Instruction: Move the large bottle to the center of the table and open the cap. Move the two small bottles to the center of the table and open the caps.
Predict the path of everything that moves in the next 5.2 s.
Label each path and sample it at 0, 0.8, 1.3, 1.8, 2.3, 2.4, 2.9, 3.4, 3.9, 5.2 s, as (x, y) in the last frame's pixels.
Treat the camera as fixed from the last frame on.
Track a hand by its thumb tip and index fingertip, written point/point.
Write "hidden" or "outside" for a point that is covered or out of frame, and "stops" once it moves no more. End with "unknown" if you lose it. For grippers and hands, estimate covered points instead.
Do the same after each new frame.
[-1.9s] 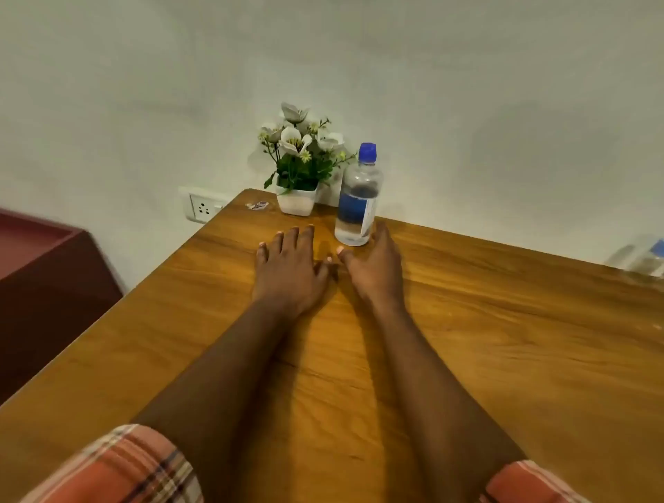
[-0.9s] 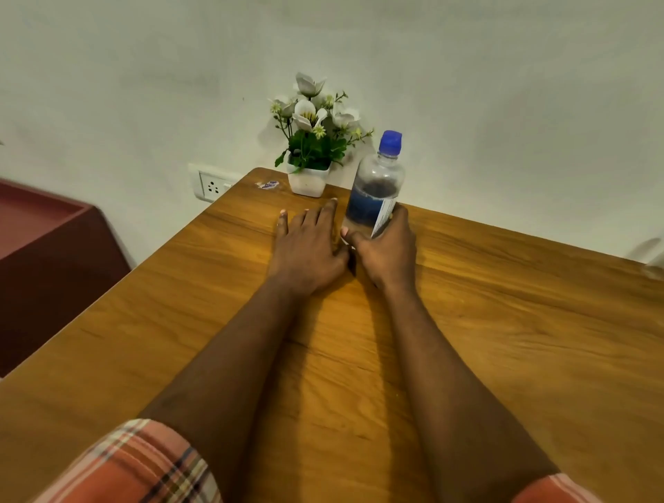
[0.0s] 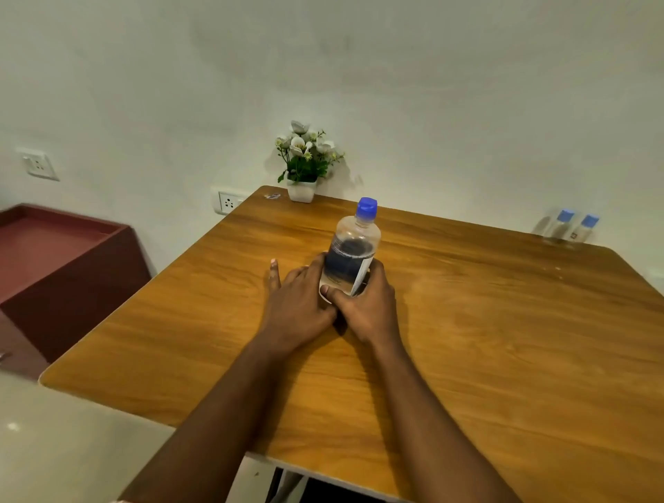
large clear bottle with blue label: (350, 259) (349, 284) (345, 287) (345, 288) (345, 286) (345, 287) (345, 287) (342, 283) (336, 272) (334, 272)
dark blue cap: (366, 208) (360, 229) (354, 232) (353, 234) (349, 232) (354, 234) (358, 238) (361, 227) (383, 288) (362, 294)
left hand: (338, 298)/(322, 247) (340, 333)/(322, 269) (357, 326)/(320, 268) (355, 316)/(324, 268) (356, 317)/(324, 269) (356, 316)/(323, 268) (355, 316)/(323, 268) (350, 312)/(320, 266) (343, 301)/(313, 264) (335, 312)/(297, 264)
right hand: (321, 286)/(356, 254) (321, 317)/(359, 277) (349, 292)/(381, 252) (328, 218)/(357, 219) (338, 246)/(329, 223) (320, 227)/(341, 214) (345, 235)/(348, 228) (369, 233)/(341, 218) (375, 299)/(385, 273) (362, 307)/(393, 263)

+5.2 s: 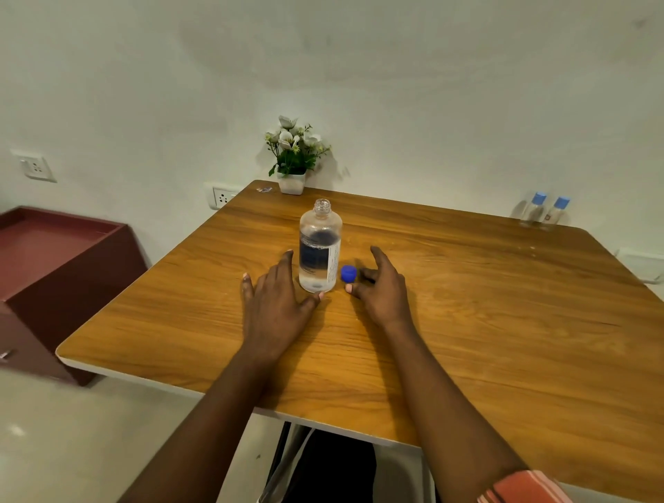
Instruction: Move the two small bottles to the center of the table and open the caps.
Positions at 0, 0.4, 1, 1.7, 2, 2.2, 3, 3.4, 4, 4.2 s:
small clear bottle: (531, 215) (531, 215) (531, 215) (531, 215) (531, 215) (533, 213) (532, 238) (512, 273) (456, 279) (453, 275)
small light blue cap: (539, 199) (539, 199) (539, 199) (539, 199) (539, 199) (539, 199) (543, 222) (524, 253) (471, 260) (470, 257)
left hand: (322, 288)/(287, 246) (338, 312)/(326, 276) (467, 301)/(460, 275) (503, 244)/(494, 231) (501, 232)/(492, 221) (502, 230)/(493, 218) (501, 255)/(493, 237) (484, 286)/(476, 264) (441, 291)/(438, 276) (439, 286)/(436, 274)
right hand: (348, 285)/(376, 244) (377, 299)/(397, 261) (501, 290)/(513, 268) (528, 230)/(547, 220) (525, 217)/(539, 213) (525, 215)/(538, 213) (521, 239)/(530, 240) (498, 272)/(510, 270) (439, 283)/(450, 278) (437, 281)/(444, 277)

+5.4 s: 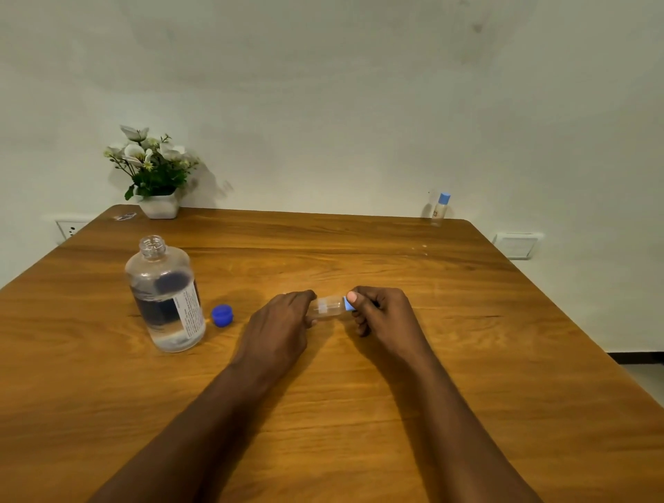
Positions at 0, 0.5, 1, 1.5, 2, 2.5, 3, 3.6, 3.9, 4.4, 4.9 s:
small clear bottle: (325, 307) (326, 301) (327, 301) (327, 304) (329, 305) (320, 304) (309, 298) stops
small light blue cap: (350, 303) (355, 296) (353, 298) (355, 300) (359, 300) (349, 288) (350, 291) (338, 289) stops
left hand: (314, 317)/(315, 291) (311, 310)/(313, 287) (311, 308)/(312, 282) (311, 308)/(313, 282) (314, 317)/(315, 291) (321, 316)/(316, 290) (318, 309)/(305, 287) (318, 316)/(298, 280) (312, 326)/(289, 284) (336, 356)/(337, 329) (423, 326)/(421, 303)
right hand: (350, 291)/(346, 307) (362, 277)/(363, 278) (352, 295)/(355, 282) (351, 305)/(354, 284) (357, 308)/(354, 289) (347, 300)/(349, 278) (344, 296)/(348, 286) (333, 296)/(344, 283) (337, 302)/(355, 281) (367, 322)/(375, 306) (443, 299)/(451, 284)

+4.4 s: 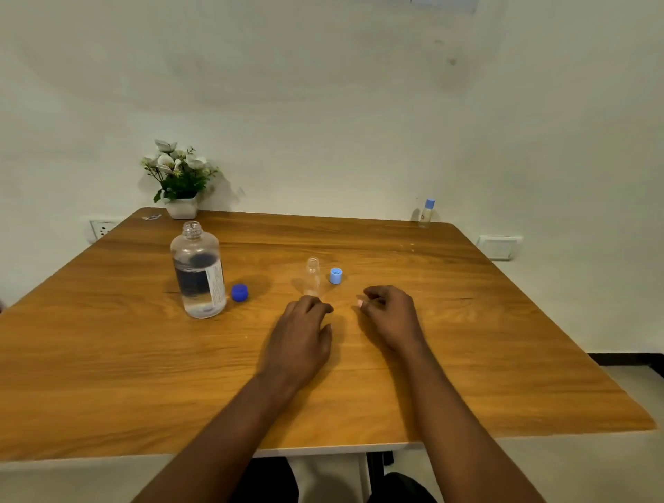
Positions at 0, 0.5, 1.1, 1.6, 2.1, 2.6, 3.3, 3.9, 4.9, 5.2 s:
small clear bottle with red mark: (425, 218) (425, 218) (425, 218) (425, 217) (425, 240) (390, 285) (349, 313) (353, 318) (360, 318) (366, 321)
small light blue cap: (430, 204) (430, 204) (430, 204) (429, 204) (436, 224) (407, 270) (371, 310) (379, 316) (388, 318) (397, 317)
left hand: (332, 321)/(333, 301) (405, 302)/(404, 285) (412, 244)/(406, 237) (411, 230)/(406, 223) (415, 257)/(413, 242) (377, 302)/(376, 285) (335, 320)/(338, 297) (340, 322)/(341, 297) (344, 324)/(349, 300) (352, 326)/(354, 309)
right hand: (359, 299)/(366, 288) (423, 283)/(431, 272) (428, 236)/(443, 224) (418, 221)/(432, 212) (415, 242)/(425, 238) (372, 292)/(389, 289) (377, 306)/(369, 311) (390, 296)/(382, 306) (389, 329)/(392, 305) (396, 329)/(393, 301)

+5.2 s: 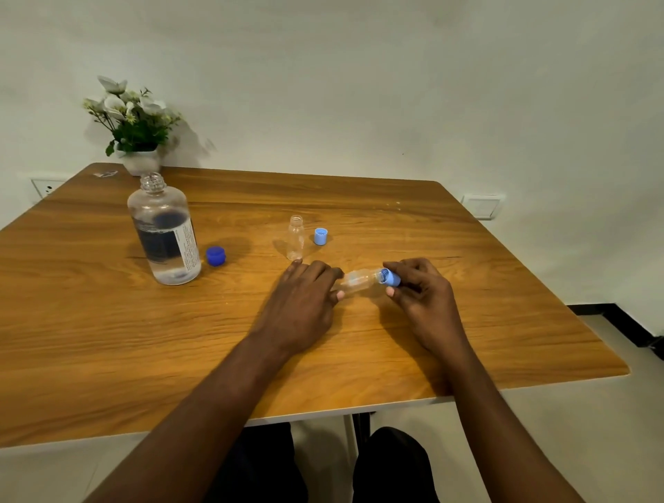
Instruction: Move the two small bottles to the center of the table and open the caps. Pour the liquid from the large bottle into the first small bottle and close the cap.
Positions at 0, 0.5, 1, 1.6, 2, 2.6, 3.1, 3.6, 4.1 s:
large clear bottle with blue label: (165, 232) (165, 232) (165, 232) (165, 232) (165, 232) (165, 232) (164, 229) (165, 227) (183, 231)
small clear bottle with red mark: (356, 282) (350, 270) (356, 268) (356, 271) (332, 273) (244, 268) (250, 264) (246, 262) (246, 260)
small light blue cap: (389, 277) (396, 253) (387, 258) stops
left hand: (341, 288)/(342, 270) (353, 282)/(344, 265) (360, 283)/(347, 268) (330, 290)/(331, 267) (293, 293)/(291, 272) (182, 284)/(153, 255) (194, 261)/(139, 227) (197, 260)/(157, 229) (198, 262)/(164, 219)
right hand: (387, 290)/(384, 261) (390, 261)/(398, 245) (384, 265)/(398, 243) (348, 288)/(370, 255) (321, 290)/(334, 274) (239, 291)/(248, 271) (249, 284)/(255, 255) (244, 288)/(251, 265) (246, 285)/(242, 270)

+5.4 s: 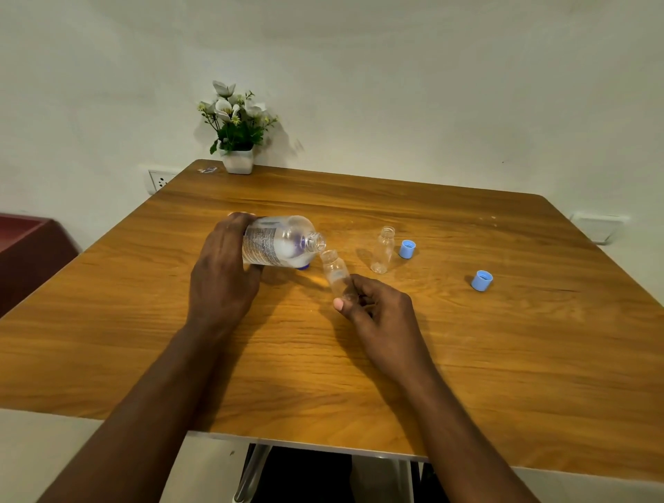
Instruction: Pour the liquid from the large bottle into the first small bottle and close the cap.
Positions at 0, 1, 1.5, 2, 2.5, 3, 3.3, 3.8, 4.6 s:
left hand: (258, 264)/(252, 219) (235, 252)/(239, 212) stops
right hand: (337, 297)/(335, 279) (334, 302)/(333, 282) (334, 301)/(330, 283) (334, 301)/(330, 282) (333, 303)/(327, 291) stops

